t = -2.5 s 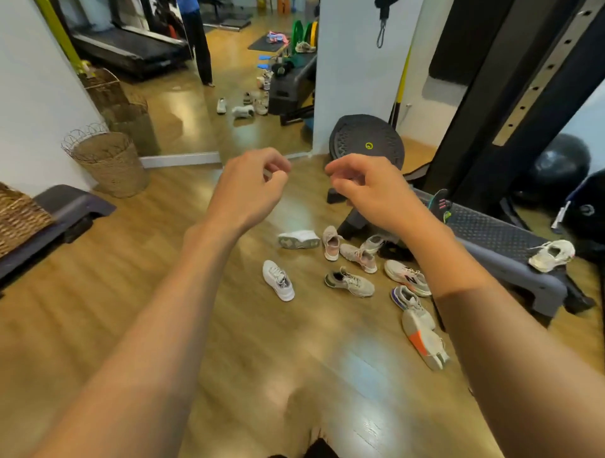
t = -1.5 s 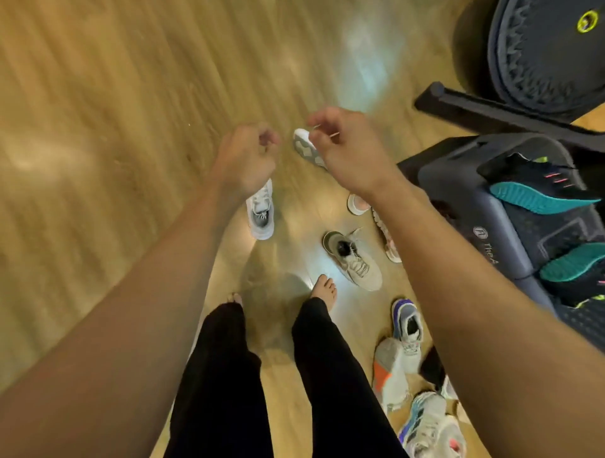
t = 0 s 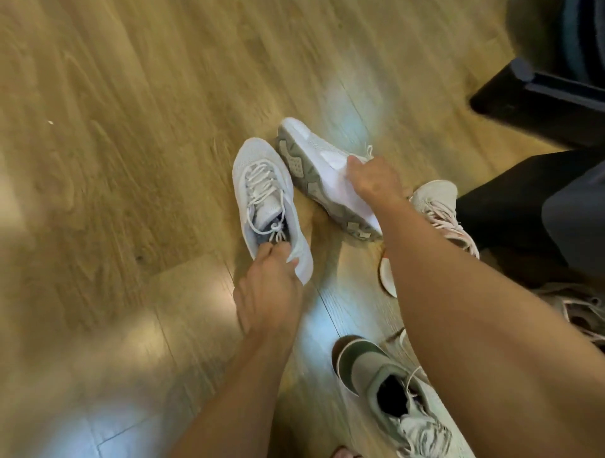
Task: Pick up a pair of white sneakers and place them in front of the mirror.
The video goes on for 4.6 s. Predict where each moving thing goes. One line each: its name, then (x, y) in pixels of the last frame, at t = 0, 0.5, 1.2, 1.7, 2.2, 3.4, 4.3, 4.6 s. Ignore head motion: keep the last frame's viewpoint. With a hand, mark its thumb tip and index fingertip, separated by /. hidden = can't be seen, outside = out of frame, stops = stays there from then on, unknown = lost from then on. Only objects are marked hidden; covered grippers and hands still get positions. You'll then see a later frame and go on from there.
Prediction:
white sneaker: (269, 203) (216, 245) hidden hidden hidden hidden hidden hidden
white sneaker: (326, 179) (279, 241) hidden hidden hidden hidden hidden hidden
left hand: (287, 258)/(287, 248) (234, 314)/(230, 315) unknown
right hand: (355, 156)/(368, 167) (277, 301)/(286, 276) unknown

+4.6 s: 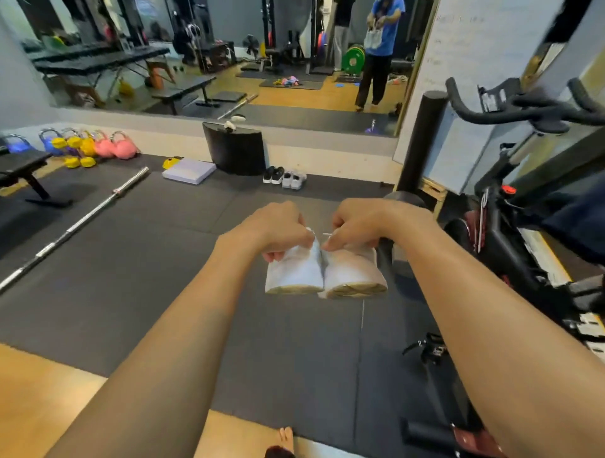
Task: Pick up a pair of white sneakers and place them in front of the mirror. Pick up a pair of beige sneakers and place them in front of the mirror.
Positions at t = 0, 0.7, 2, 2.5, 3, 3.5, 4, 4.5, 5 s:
white sneaker: (294, 269) (307, 128) (305, 128) (311, 162) (312, 173) (313, 156) (313, 156) hidden hidden
white sneaker: (354, 271) (331, 114) (313, 120) (319, 157) (319, 169) (319, 152) (319, 152) hidden hidden
left hand: (305, 241)/(297, 246) (312, 112)/(308, 110) (306, 132)/(304, 131) (312, 166)/(310, 166) (311, 180)/(311, 179) (316, 159)/(316, 161) (331, 74)/(334, 76) (358, 9)/(361, 10) (368, 5)/(370, 9)
right hand: (320, 247)/(339, 246) (317, 112)/(326, 116) (313, 130)/(314, 131) (319, 167)/(319, 167) (319, 179)/(319, 179) (319, 159)/(318, 161) (336, 76)/(337, 75) (360, 15)/(363, 14) (348, 11)/(360, 12)

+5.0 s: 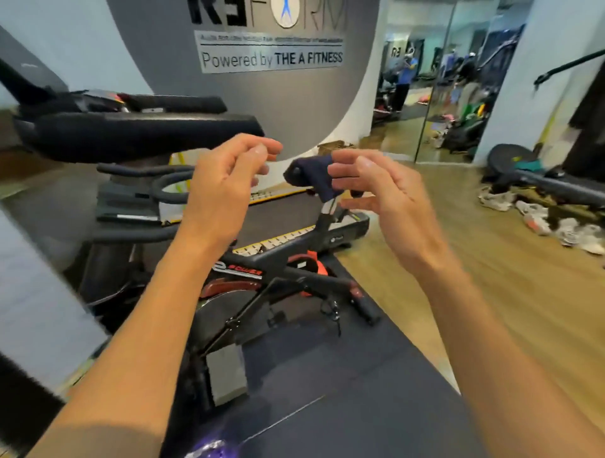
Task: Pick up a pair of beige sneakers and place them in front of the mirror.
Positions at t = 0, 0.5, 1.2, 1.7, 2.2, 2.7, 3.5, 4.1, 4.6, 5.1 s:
left hand: (259, 149)/(285, 150) (420, 104)/(434, 107) (529, 89)/(538, 92) (543, 81)/(549, 84) (559, 86)/(564, 89) (554, 87)/(558, 89) (546, 99)/(548, 101) (550, 126)/(551, 129) (535, 173)/(538, 175) (518, 194)/(518, 195)
right hand: (361, 159)/(333, 155) (484, 122)/(463, 121) (583, 94)/(569, 93) (579, 87)/(568, 88) (588, 88)/(579, 90) (572, 91)/(565, 93) (562, 101)/(557, 103) (560, 129)/(557, 130) (546, 183)/(544, 183) (534, 206)/(533, 205)

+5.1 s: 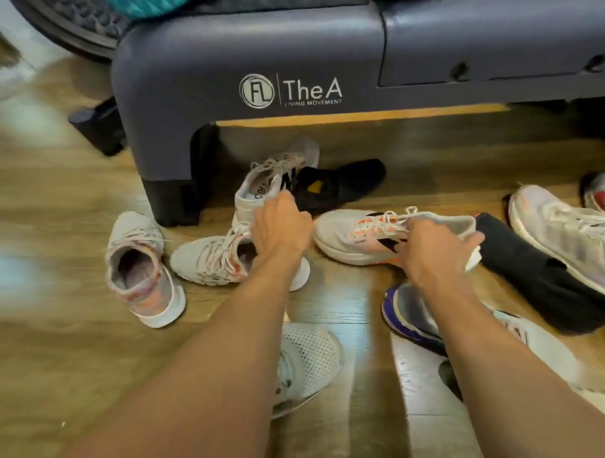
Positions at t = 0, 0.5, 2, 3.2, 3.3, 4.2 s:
beige sneaker with orange accents: (389, 238) (375, 252) hidden hidden hidden hidden
left hand: (296, 210)/(293, 200) (253, 206)/(253, 198) unknown
right hand: (418, 243)/(411, 243) (384, 224)/(390, 220) unknown

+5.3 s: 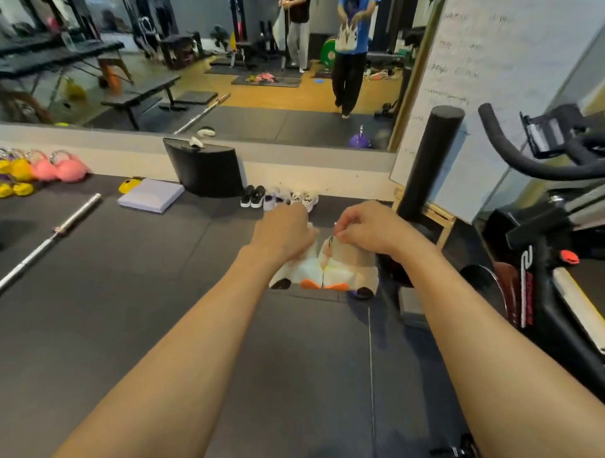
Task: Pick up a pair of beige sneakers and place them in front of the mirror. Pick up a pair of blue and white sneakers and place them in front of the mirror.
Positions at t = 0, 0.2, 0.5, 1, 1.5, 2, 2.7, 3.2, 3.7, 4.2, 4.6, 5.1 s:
beige sneaker with orange accents: (298, 269) (296, 208) (302, 165) (315, 143) (321, 161) (326, 190) (325, 193) (325, 178) (325, 178) hidden hidden hidden
beige sneaker with orange accents: (349, 267) (335, 204) (329, 159) (333, 140) (335, 160) (336, 188) (335, 192) (336, 180) (336, 180) hidden hidden hidden
left hand: (313, 223)/(302, 224) (311, 178)/(300, 176) (316, 148)/(308, 149) (320, 139)/(319, 136) (322, 166)/(324, 162) (326, 197)/(327, 194) (327, 200)/(325, 200) (343, 123)/(344, 122) (381, 49)/(386, 49) (431, 66)/(441, 68) (501, 139)/(513, 152) unknown
right hand: (338, 232)/(331, 234) (329, 187)/(322, 186) (325, 151)/(321, 150) (333, 144)/(331, 135) (337, 166)/(336, 165) (336, 195)/(336, 194) (335, 200)/(335, 199) (345, 126)/(347, 123) (379, 53)/(383, 47) (420, 69)/(437, 62) (473, 164)/(506, 165) unknown

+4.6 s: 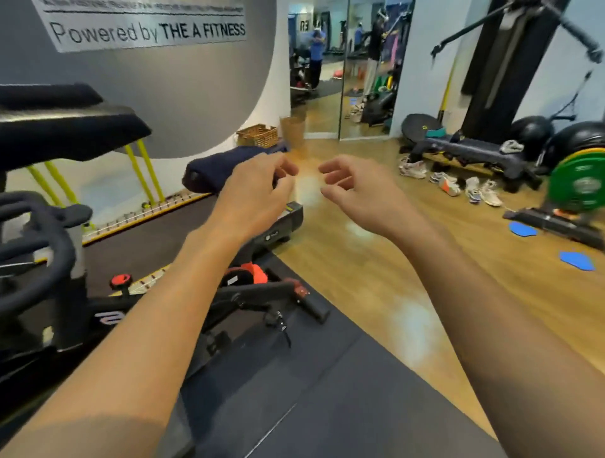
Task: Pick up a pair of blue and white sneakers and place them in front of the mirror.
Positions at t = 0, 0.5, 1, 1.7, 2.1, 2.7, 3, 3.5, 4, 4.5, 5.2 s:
blue and white sneaker: (473, 194) (473, 194) (473, 194) (473, 194) (473, 194) (473, 194) (473, 194) (473, 194) (474, 193) (456, 181) (454, 174)
left hand: (283, 176)/(297, 170) (442, 102)/(450, 103) (457, 81)/(462, 82) (477, 78)/(480, 78) (470, 78)/(473, 79) (483, 100)/(486, 100) (484, 120)/(487, 121) (481, 156)/(483, 158) (467, 171)/(468, 172) (442, 172)/(441, 172) (437, 173)/(440, 174)
right hand: (321, 187)/(317, 171) (467, 111)/(467, 104) (494, 85)/(491, 81) (489, 77)/(488, 77) (485, 79)/(483, 80) (493, 103)/(493, 105) (489, 127)/(490, 129) (482, 167)/(482, 169) (469, 191)/(469, 193) (461, 171)/(462, 171) (458, 166)/(460, 166)

